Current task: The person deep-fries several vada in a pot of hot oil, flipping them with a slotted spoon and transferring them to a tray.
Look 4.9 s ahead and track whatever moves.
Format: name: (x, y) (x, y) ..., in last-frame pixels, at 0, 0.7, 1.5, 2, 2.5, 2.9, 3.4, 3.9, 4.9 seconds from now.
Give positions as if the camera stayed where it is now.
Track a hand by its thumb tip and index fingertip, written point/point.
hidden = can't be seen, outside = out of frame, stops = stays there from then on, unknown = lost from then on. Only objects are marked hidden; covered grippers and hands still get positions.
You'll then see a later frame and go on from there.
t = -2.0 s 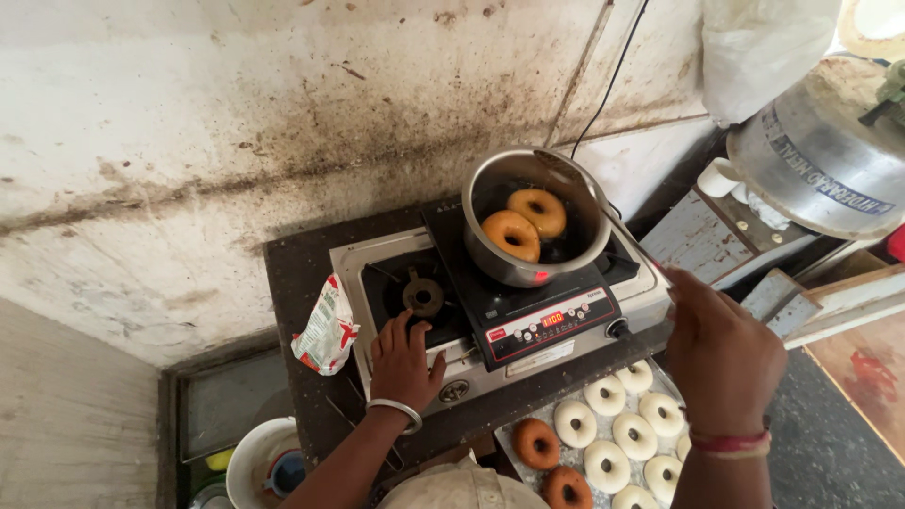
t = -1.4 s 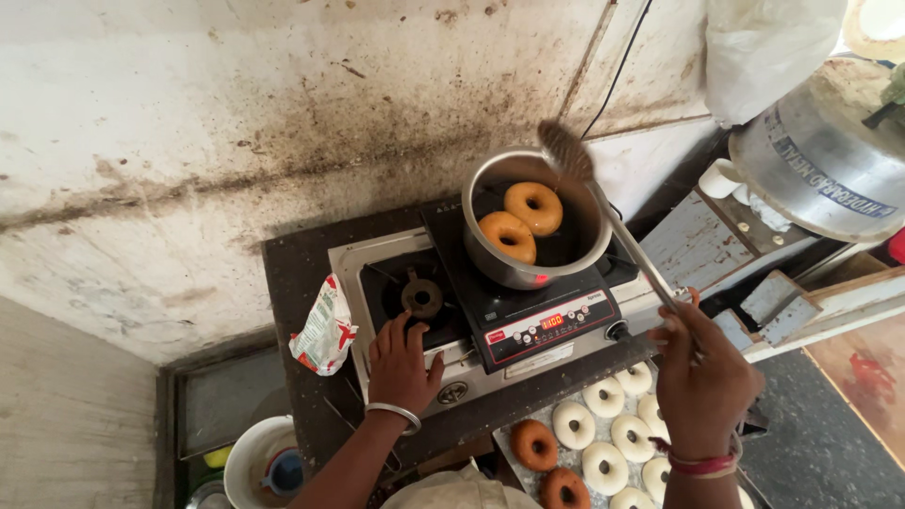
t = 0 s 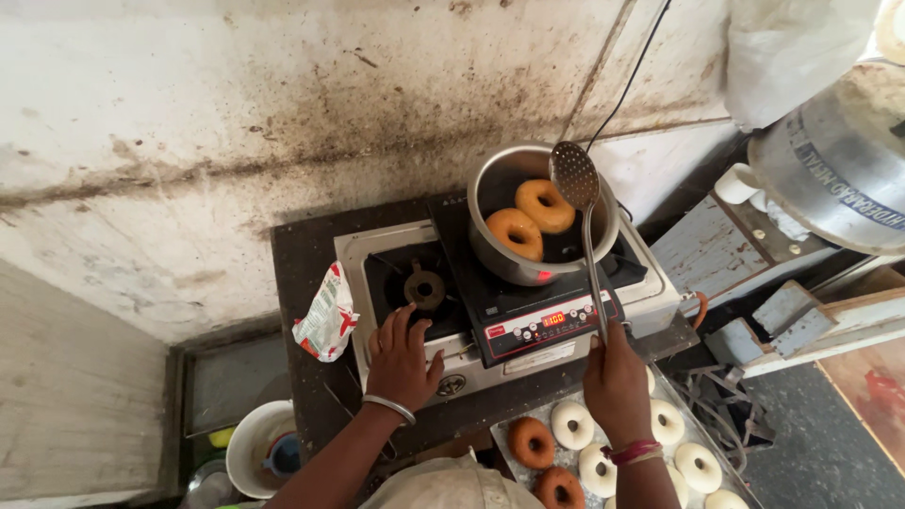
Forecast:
metal slotted spoon: (587, 238) (593, 266) (633, 267) (637, 262) (633, 258) (641, 253) (639, 257) (646, 249) (640, 242)
right hand: (594, 340)/(600, 324) (668, 362)/(665, 327) (762, 333)/(729, 304) (766, 319)/(734, 285) (757, 316)/(729, 290) (764, 304)/(742, 278) (757, 302)/(734, 282) (769, 286)/(746, 269) (756, 316)/(736, 285)

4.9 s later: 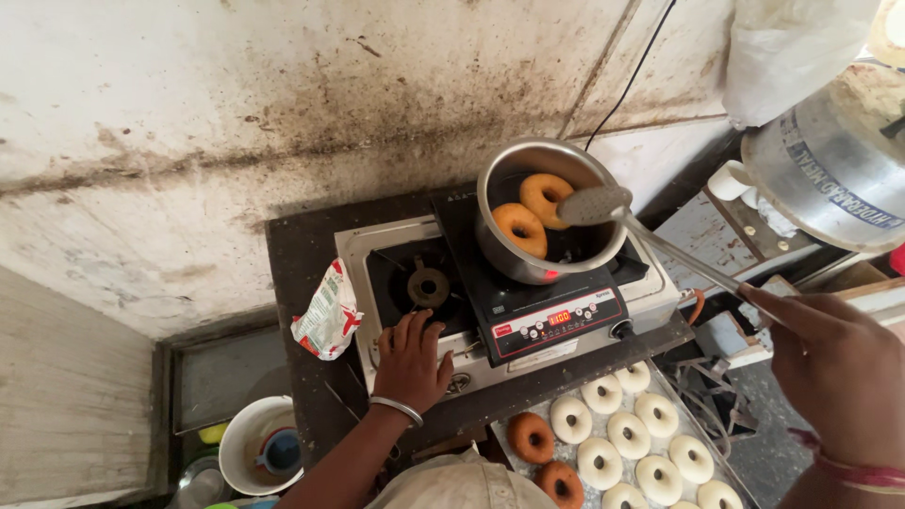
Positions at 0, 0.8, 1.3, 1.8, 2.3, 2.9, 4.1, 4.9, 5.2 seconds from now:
metal slotted spoon: (658, 243) (601, 250) (596, 251) (578, 258) (574, 265) (564, 274) (600, 252) (595, 263) (598, 270)
right hand: (775, 320)/(756, 288) (593, 356)/(588, 345) (585, 351)/(591, 333) (578, 358)/(587, 344) (576, 363)/(575, 348) (575, 370)/(568, 355) (582, 361)/(576, 343) (576, 364)/(569, 346) (575, 370)/(571, 353)

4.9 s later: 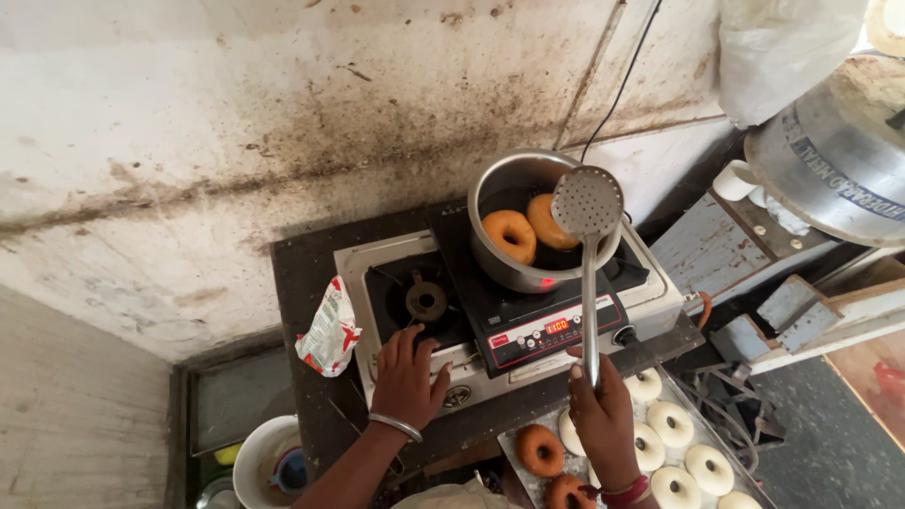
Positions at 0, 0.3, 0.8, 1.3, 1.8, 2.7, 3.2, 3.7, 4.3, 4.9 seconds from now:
metal slotted spoon: (588, 269) (591, 275) (597, 276) (612, 266) (608, 270) (583, 275) (573, 264) (626, 247) (595, 250) (613, 237)
golden ring-shaped vada: (554, 221) (554, 221) (554, 221) (554, 221) (554, 221) (554, 221) (554, 221) (554, 221) (543, 223) (534, 216)
left hand: (446, 365)/(432, 342) (447, 365)/(433, 344) (443, 364)/(429, 347) (434, 348)/(417, 326) (439, 351)/(422, 329) (440, 355)/(426, 330) stops
right hand: (574, 371)/(567, 353) (573, 377)/(569, 360) (576, 375)/(573, 359) (587, 370)/(585, 350) (586, 368)/(585, 347) (580, 376)/(579, 349) (589, 359)/(595, 343) (674, 336)/(679, 303) (660, 323)/(646, 280) (672, 313)/(661, 271)

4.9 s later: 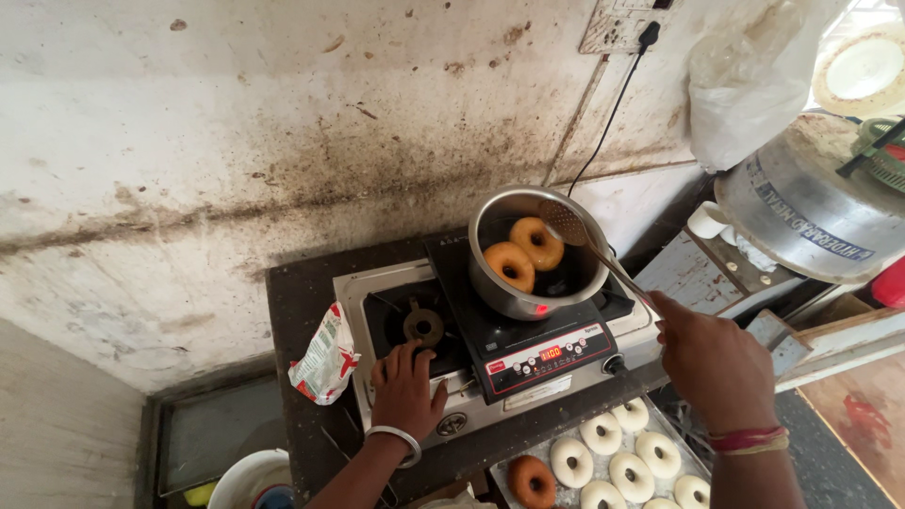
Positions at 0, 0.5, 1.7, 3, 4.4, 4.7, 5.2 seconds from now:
metal slotted spoon: (608, 264) (590, 270) (621, 264) (591, 276) (599, 272) (594, 288) (621, 287)
right hand: (665, 334)/(654, 295) (653, 335)/(635, 300) (676, 333)/(670, 301) (640, 316)/(632, 297) (642, 349)/(654, 340) (643, 353)/(657, 348) (694, 331)/(706, 334)

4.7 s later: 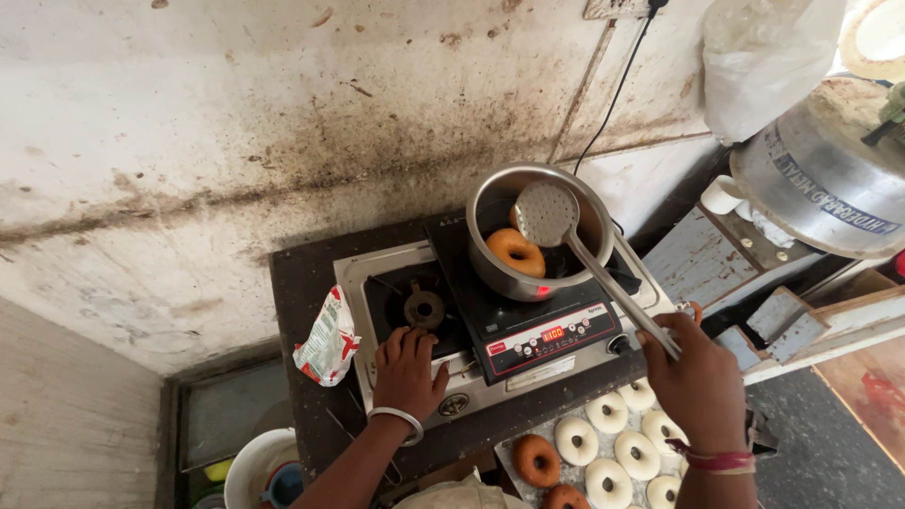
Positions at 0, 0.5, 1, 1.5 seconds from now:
metal slotted spoon: (594, 266) (622, 264) (585, 269) (581, 263)
right hand: (645, 331)/(659, 326) (698, 308)/(711, 311) (665, 305)/(661, 294) (645, 295)/(652, 280)

